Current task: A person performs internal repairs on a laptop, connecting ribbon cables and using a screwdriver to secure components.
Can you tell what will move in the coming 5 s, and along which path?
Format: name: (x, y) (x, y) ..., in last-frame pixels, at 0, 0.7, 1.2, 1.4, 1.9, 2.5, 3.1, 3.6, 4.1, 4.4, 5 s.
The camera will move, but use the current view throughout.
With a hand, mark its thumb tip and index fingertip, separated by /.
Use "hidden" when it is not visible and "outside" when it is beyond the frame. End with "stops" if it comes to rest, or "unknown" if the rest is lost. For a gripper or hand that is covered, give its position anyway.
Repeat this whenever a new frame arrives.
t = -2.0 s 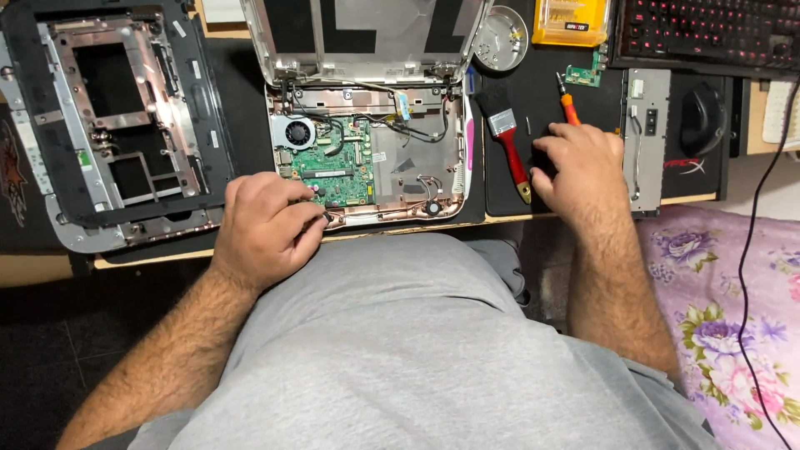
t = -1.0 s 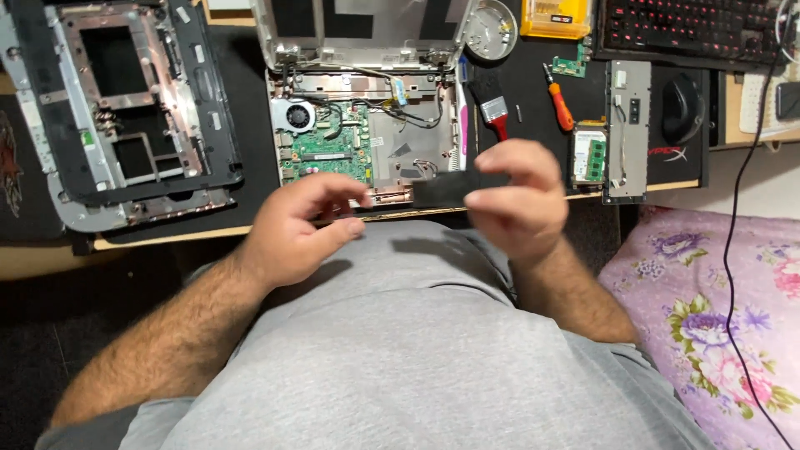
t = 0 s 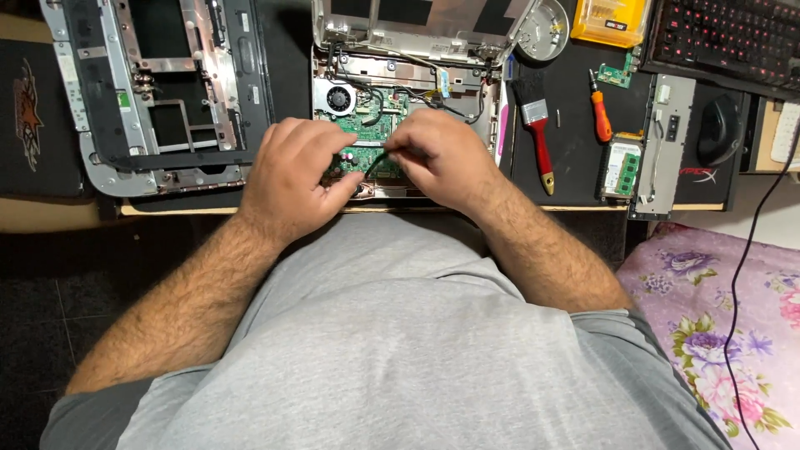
black insulating sheet: (376, 162) (331, 122) (347, 128) (350, 130) (347, 127) (367, 128) (362, 128) (364, 128) (360, 127) (361, 128) (354, 134)
left hand: (364, 171)/(355, 137) (302, 131)/(303, 125) (318, 139)/(319, 128) (325, 136)/(329, 125) (314, 132)/(318, 125) (345, 128)/(349, 126) (340, 123)/(343, 118) (342, 131)/(345, 116) (344, 133)/(340, 120) (345, 134)/(333, 130) (337, 145)/(330, 143)
right hand: (392, 153)/(391, 148) (382, 131)/(362, 120) (390, 119)/(364, 107) (379, 130)/(377, 120) (375, 115)/(381, 113) (389, 126)/(370, 112) (391, 119)/(371, 113) (386, 120)/(366, 111) (382, 132)/(372, 122) (382, 136)/(373, 119) (388, 137)/(351, 128)

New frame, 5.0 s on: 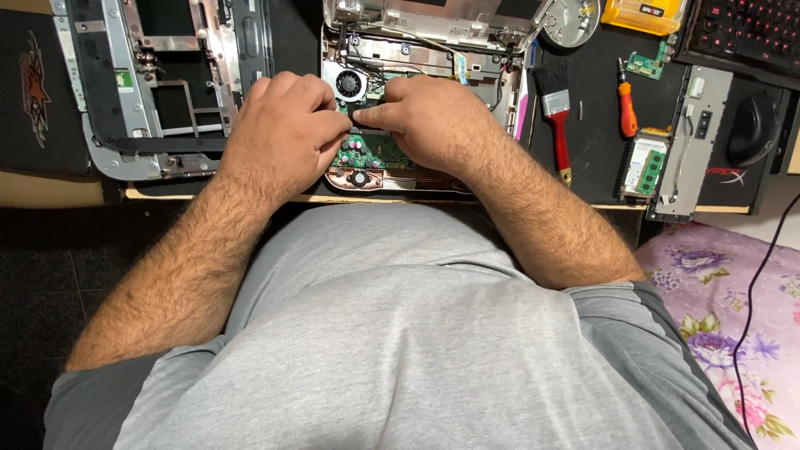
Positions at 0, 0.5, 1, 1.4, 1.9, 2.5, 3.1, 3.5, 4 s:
black insulating sheet: (362, 121) (369, 115) (386, 117) (384, 111) (390, 119) (369, 117) (372, 118) stops
left hand: (343, 134)/(337, 131) (342, 134)/(333, 126) (369, 156)/(377, 112) (384, 156)/(377, 125) (386, 160)/(370, 109) (359, 122)/(345, 120) (359, 90)/(346, 100) (362, 95)/(349, 97) (366, 95)/(354, 98)
right hand: (398, 125)/(359, 115) (403, 127)/(386, 120) (417, 104)/(391, 104) (411, 95)/(390, 78) (398, 103)/(399, 107) (380, 100)/(379, 104) (382, 101)/(386, 102) (386, 106)/(381, 101) (386, 97)/(399, 100)

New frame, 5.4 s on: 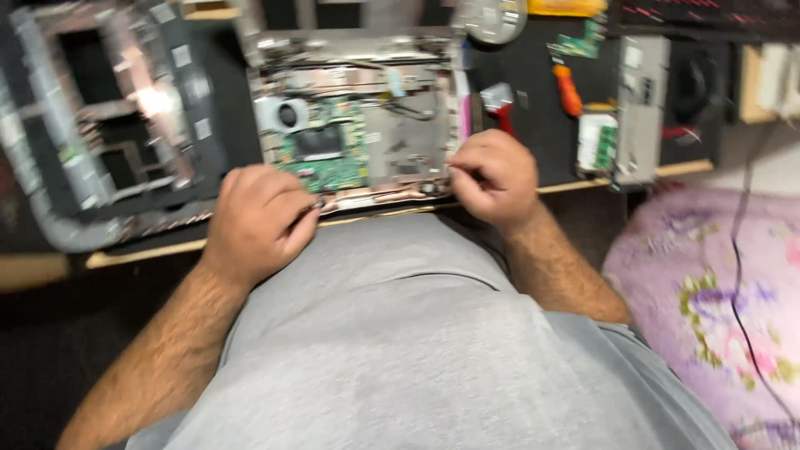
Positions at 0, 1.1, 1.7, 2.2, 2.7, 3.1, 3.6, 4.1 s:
green RAM module: hidden (621, 141) (551, 125) (333, 139) (311, 139) (308, 146) (317, 149) (320, 148)
left hand: (320, 207)/(314, 201) (326, 207)/(320, 208) (326, 213)/(313, 216) (319, 214)/(310, 215) (317, 206)/(309, 206) (316, 203)/(310, 194) (304, 152)/(298, 140) (310, 154)/(300, 147)
right hand: (448, 171)/(445, 161) (608, 154)/(619, 129) (556, 125)/(575, 96) (357, 133)/(326, 96) (342, 127)/(318, 120) (331, 128)/(321, 134) (325, 129)/(324, 134) (340, 157)/(332, 134)

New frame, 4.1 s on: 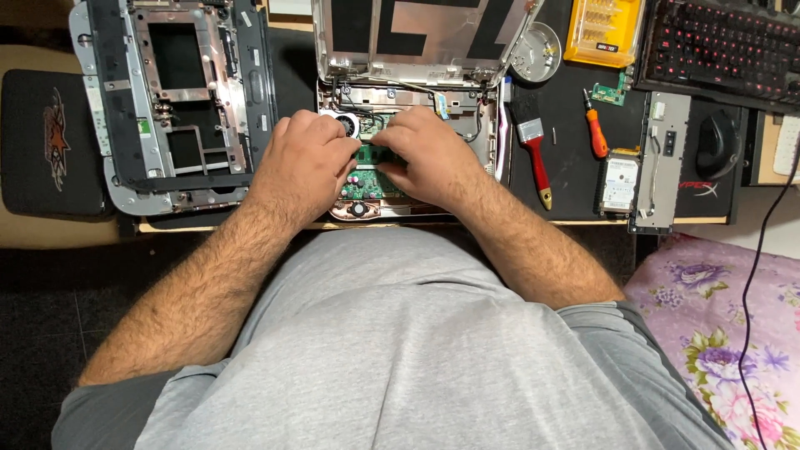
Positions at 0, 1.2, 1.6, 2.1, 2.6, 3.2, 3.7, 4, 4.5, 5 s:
left hand: (355, 160)/(348, 152) (353, 157)/(348, 148) (352, 155)/(347, 152) (349, 164)/(349, 151) (348, 182)/(337, 158) (348, 183)/(340, 161) (352, 189)/(342, 159) (358, 195)/(349, 161) stops
right hand: (382, 166)/(379, 144) (384, 167)/(381, 147) (383, 165)/(380, 148) (385, 165)/(384, 155) (395, 177)/(398, 165) (393, 179)/(394, 164) (397, 173)/(400, 162) (396, 175)/(396, 157) (394, 180)/(393, 160) (390, 181)/(390, 149)

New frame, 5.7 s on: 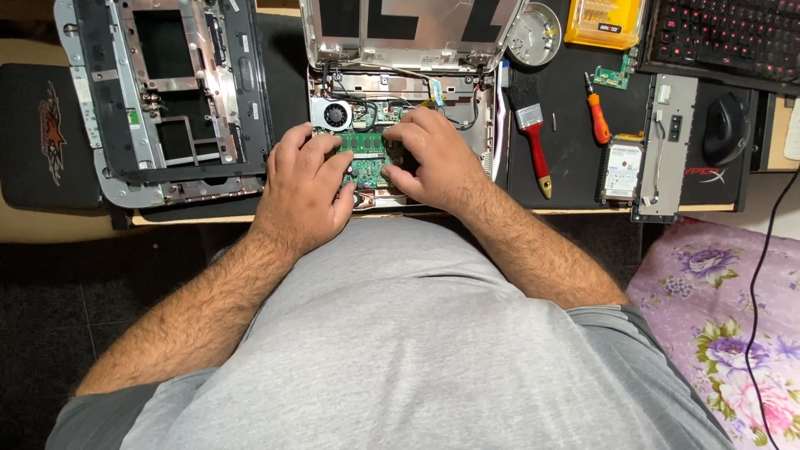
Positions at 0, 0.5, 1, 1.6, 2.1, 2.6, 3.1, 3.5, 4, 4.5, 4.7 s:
left hand: (352, 182)/(348, 155) (351, 183)/(349, 156) (352, 183)/(348, 154) (363, 185)/(353, 161) (373, 209)/(349, 205) (365, 201)/(338, 203) (325, 258)/(319, 260) (246, 386)/(258, 380) (253, 393)/(271, 363) (241, 298)/(245, 292) (310, 266)/(306, 266)
right hand: (386, 169)/(386, 134) (382, 165)/(378, 130) (389, 171)/(389, 145) (519, 168)/(532, 183) (516, 162)/(526, 155) (506, 165)/(518, 158) (507, 167)/(517, 162) (511, 173)/(517, 163) (511, 176)/(515, 167) (514, 175)/(518, 166) (517, 166)/(523, 160)

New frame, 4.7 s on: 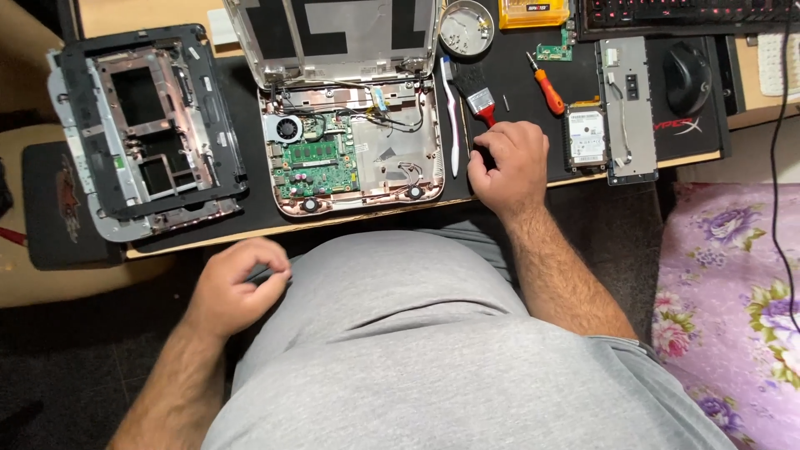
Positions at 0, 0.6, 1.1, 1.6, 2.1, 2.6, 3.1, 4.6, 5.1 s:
orange screwdriver: (548, 89) (548, 89) (548, 89) (548, 89) (548, 89) (548, 89) (530, 79) (509, 115) (498, 124)
red-handled paintbrush: (485, 111) (501, 103) (492, 109) stops
left hand: (288, 272)/(283, 272) (306, 245)/(294, 248) (303, 240)/(293, 245) (299, 241)/(292, 244) (303, 240)/(293, 245) (297, 244)/(291, 245) (295, 241)/(287, 244) (302, 241)/(292, 244) (295, 241)/(284, 246)
right hand: (476, 150)/(479, 143) (484, 149)/(479, 139) (487, 148)/(479, 135) (520, 101)/(531, 90) (520, 109)/(518, 102) (555, 81)/(556, 69) (535, 91)/(536, 63) (515, 124)/(520, 104) (361, 122)/(339, 107)

